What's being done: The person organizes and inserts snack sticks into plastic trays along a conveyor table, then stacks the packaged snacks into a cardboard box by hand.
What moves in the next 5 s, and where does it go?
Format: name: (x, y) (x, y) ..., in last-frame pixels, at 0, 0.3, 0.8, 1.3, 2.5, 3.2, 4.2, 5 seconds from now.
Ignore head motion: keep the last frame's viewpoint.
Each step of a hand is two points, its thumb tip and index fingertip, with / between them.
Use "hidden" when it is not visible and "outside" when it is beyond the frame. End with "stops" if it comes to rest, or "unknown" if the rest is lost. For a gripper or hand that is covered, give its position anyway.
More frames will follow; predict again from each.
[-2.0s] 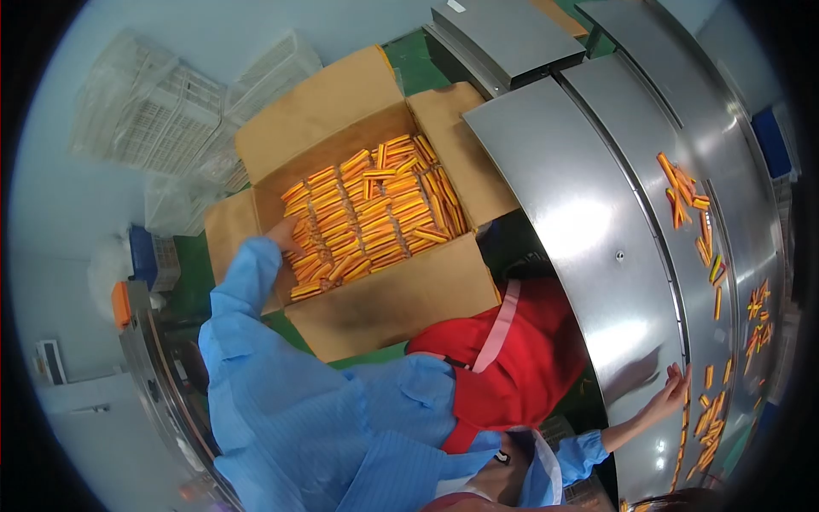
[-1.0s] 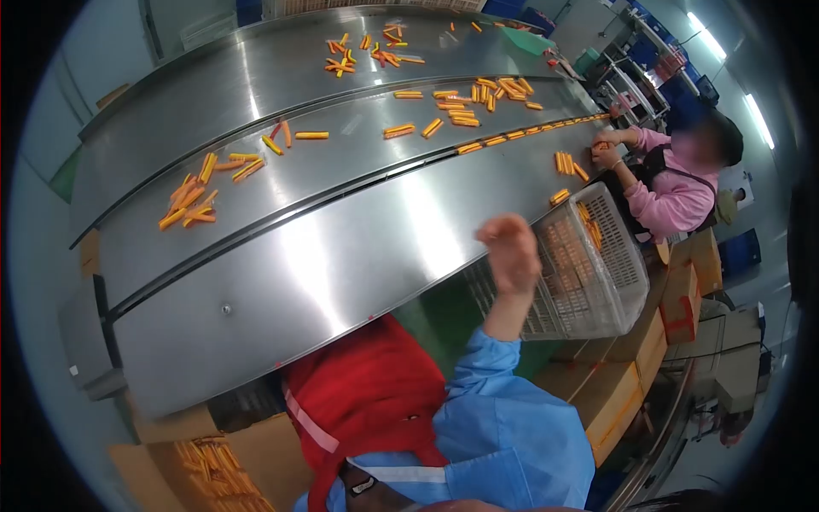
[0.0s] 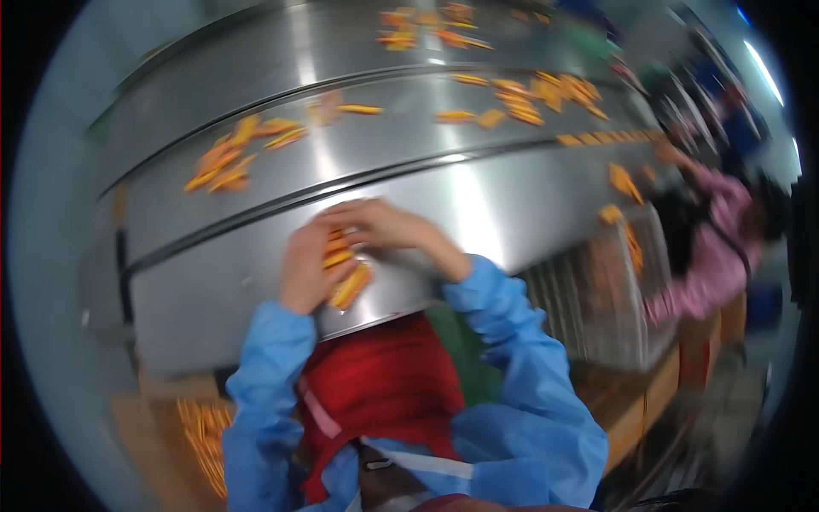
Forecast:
bunch of orange snack packs: (343, 266) (330, 275) (347, 297) (347, 297) (347, 297) (347, 297) (347, 297) (356, 309)
orange striped snack pack: hidden (245, 247) (293, 230) (423, 237) (415, 158) stops
orange striped snack pack: hidden hidden (301, 237) (315, 240) (349, 183) stops
orange striped snack pack: hidden hidden (325, 256) (325, 256) (317, 235) (353, 180) (430, 162) (430, 162)
orange striped snack pack: hidden hidden hidden hidden hidden (278, 241) (346, 182) (346, 182)
orange striped snack pack: hidden hidden hidden hidden (344, 285) (344, 285) (302, 291) (354, 248)
left hand: (348, 261)/(335, 223) (306, 272)/(310, 249) (297, 267)/(299, 250) (292, 265)/(299, 250) (316, 285)/(320, 263) (270, 251)/(266, 245) (292, 300)/(291, 284) (349, 332)/(342, 320)
right hand: (346, 244)/(319, 222) (341, 246)/(327, 239) (365, 229)/(362, 217) (362, 225)/(361, 213) (335, 232)/(322, 221) (345, 188)/(337, 172) (340, 282)/(328, 278) (358, 250)/(353, 240)

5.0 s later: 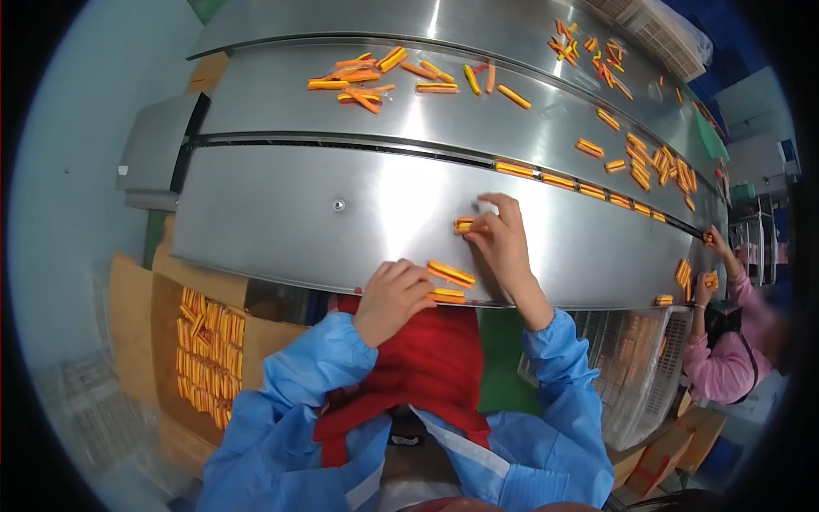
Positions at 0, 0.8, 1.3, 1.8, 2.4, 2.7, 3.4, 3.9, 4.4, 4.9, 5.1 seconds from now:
bunch of orange snack packs: (445, 284) (394, 250) (518, 165) (533, 168) (561, 168) (613, 202) (590, 189) hidden hidden hidden hidden
left hand: (431, 304)/(431, 290) (395, 260)/(388, 224) (324, 253)/(333, 243) (332, 248)/(342, 240) (305, 248)/(314, 236) (333, 249)/(343, 237) (322, 246)/(332, 235) (291, 257)/(300, 240) (161, 352)/(148, 340) (195, 408)/(182, 400) (234, 416)/(220, 402)
right hand: (474, 230)/(478, 220) (412, 247)/(404, 225) (527, 168)/(521, 157) (542, 175)/(536, 159) (581, 175)/(573, 150) (623, 211)/(624, 197) (605, 201)/(603, 173) (646, 212)/(657, 198) (661, 214)/(673, 209) (520, 222)/(526, 195) (429, 213)/(419, 187)

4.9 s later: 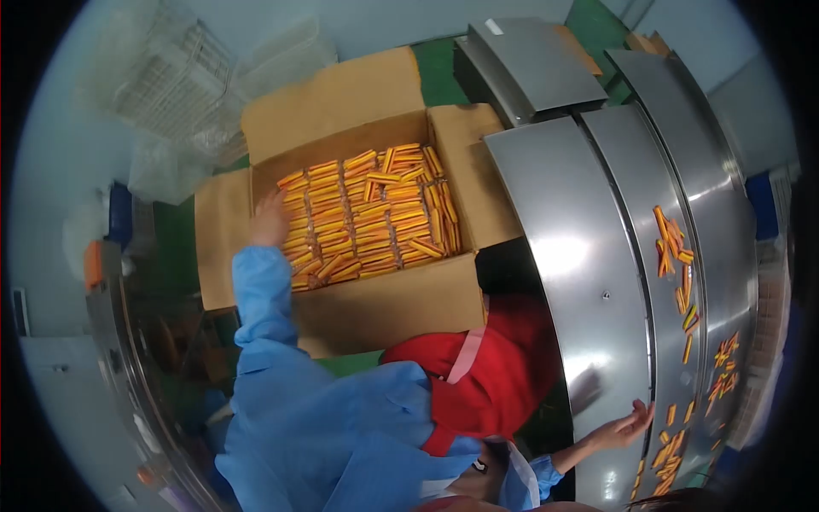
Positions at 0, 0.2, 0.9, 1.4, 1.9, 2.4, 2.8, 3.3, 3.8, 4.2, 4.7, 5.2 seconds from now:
bunch of orange snack packs: (294, 237) (295, 252) (299, 253) (594, 326) (618, 356) (608, 365) (615, 369) (615, 376) (625, 377) (635, 396) (599, 376) (655, 360)
left hand: (289, 212)/(286, 192) (304, 256)/(307, 232) (296, 269)/(295, 241) (575, 323)/(598, 301) (606, 348)/(632, 328) (590, 334)/(603, 328) (567, 336)/(582, 330) (563, 346)/(575, 342) (567, 355)/(578, 351) (566, 356)/(580, 352) (570, 316)/(580, 321) (566, 271)/(580, 277)
right hand: (640, 414)/(656, 407) (642, 370)/(654, 355) (627, 364)/(639, 350) (604, 360)/(633, 343) (613, 370)/(640, 356) (584, 367)/(608, 348) (598, 372)/(610, 368) (607, 377)/(628, 368) (621, 371)/(629, 362) (620, 390)/(634, 390) (590, 377)/(606, 368) (652, 361)/(657, 360)

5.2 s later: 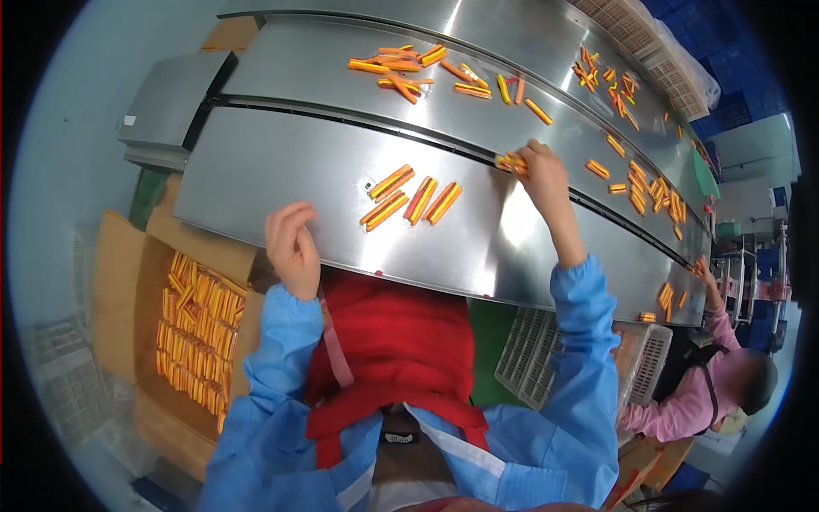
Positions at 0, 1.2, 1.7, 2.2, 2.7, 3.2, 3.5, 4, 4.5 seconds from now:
bunch of orange snack packs: (513, 164) (573, 189) (561, 221) (526, 271) (536, 275) (543, 251) (543, 244) (521, 258) (497, 266)
orange striped snack pack: hidden hidden hidden (520, 233) (520, 233) (523, 237) (519, 241) (482, 265) (453, 278)
left hand: (297, 225)/(311, 214) (313, 216)/(327, 208) (432, 497)/outside (485, 344)/(489, 341) (503, 270)/(504, 258) (510, 237)/(514, 232) (504, 233)/(512, 224) (488, 274)/(485, 273) (467, 279)/(468, 285)
right hand: (514, 166)/(518, 159) (566, 208)/(566, 198) (565, 234)/(558, 223) (512, 273)/(524, 268) (522, 279)/(526, 268) (532, 249)/(537, 244) (535, 247)/(539, 237) (497, 265)/(501, 249) (471, 278)/(468, 263)

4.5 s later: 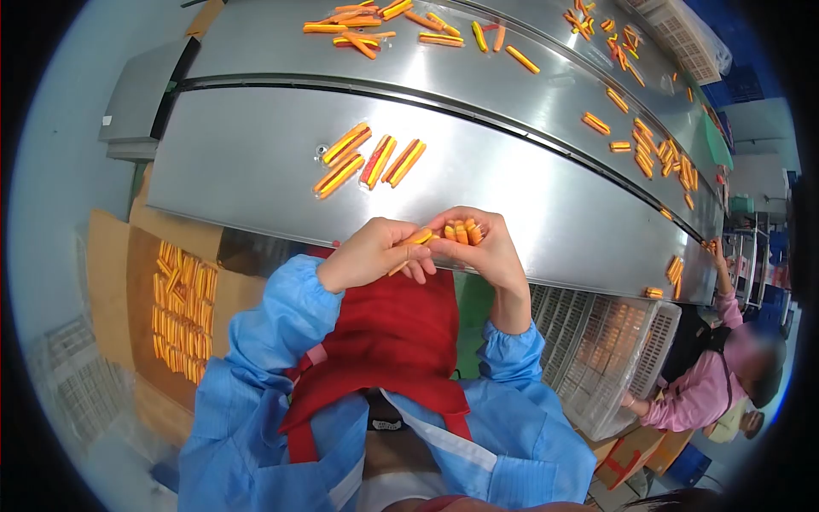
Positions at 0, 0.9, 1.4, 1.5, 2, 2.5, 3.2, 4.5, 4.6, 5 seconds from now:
bunch of orange snack packs: (463, 232) (345, 369) (287, 468) outside (523, 345) (527, 148) (465, 65) (597, 91) stops
orange striped snack pack: (413, 246) (410, 224) (399, 251) (402, 255) (425, 216) hidden hidden hidden hidden hidden
left hand: (428, 248)/(432, 254) (407, 225)/(402, 225) (405, 242)/(408, 249) (412, 244)/(416, 252) (418, 232)/(416, 232) (416, 225)/(405, 204) (370, 220)/(371, 215) (371, 214)/(374, 208) (374, 215)/(375, 208) (342, 201)/(339, 185)
right hand: (430, 247)/(428, 229) (416, 223)/(420, 219) (416, 236)/(420, 232) (421, 247)/(423, 241) (449, 215)/(460, 212) (492, 162)/(493, 148) (471, 124)/(476, 104) (549, 119)/(570, 100) (586, 162)/(597, 153) (497, 148)/(486, 123)

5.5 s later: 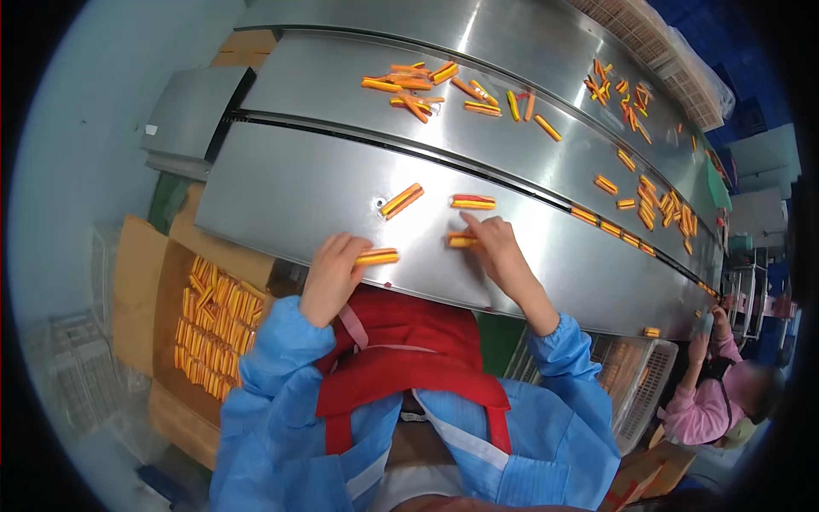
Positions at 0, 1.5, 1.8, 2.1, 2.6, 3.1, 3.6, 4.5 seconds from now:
left hand: (360, 262)/(364, 247) (367, 239)/(371, 227) (364, 238)/(364, 221) (368, 239)/(366, 221) (369, 236)/(364, 218) (354, 249)/(357, 240) (205, 421)/(198, 416) (246, 415)/(244, 404)
right hand: (475, 249)/(460, 223) (467, 151)/(461, 120) (442, 160)/(432, 125) (470, 167)/(482, 132) (494, 174)/(499, 150) (466, 189)/(482, 157) (505, 194)/(523, 177) (521, 189)/(541, 170)

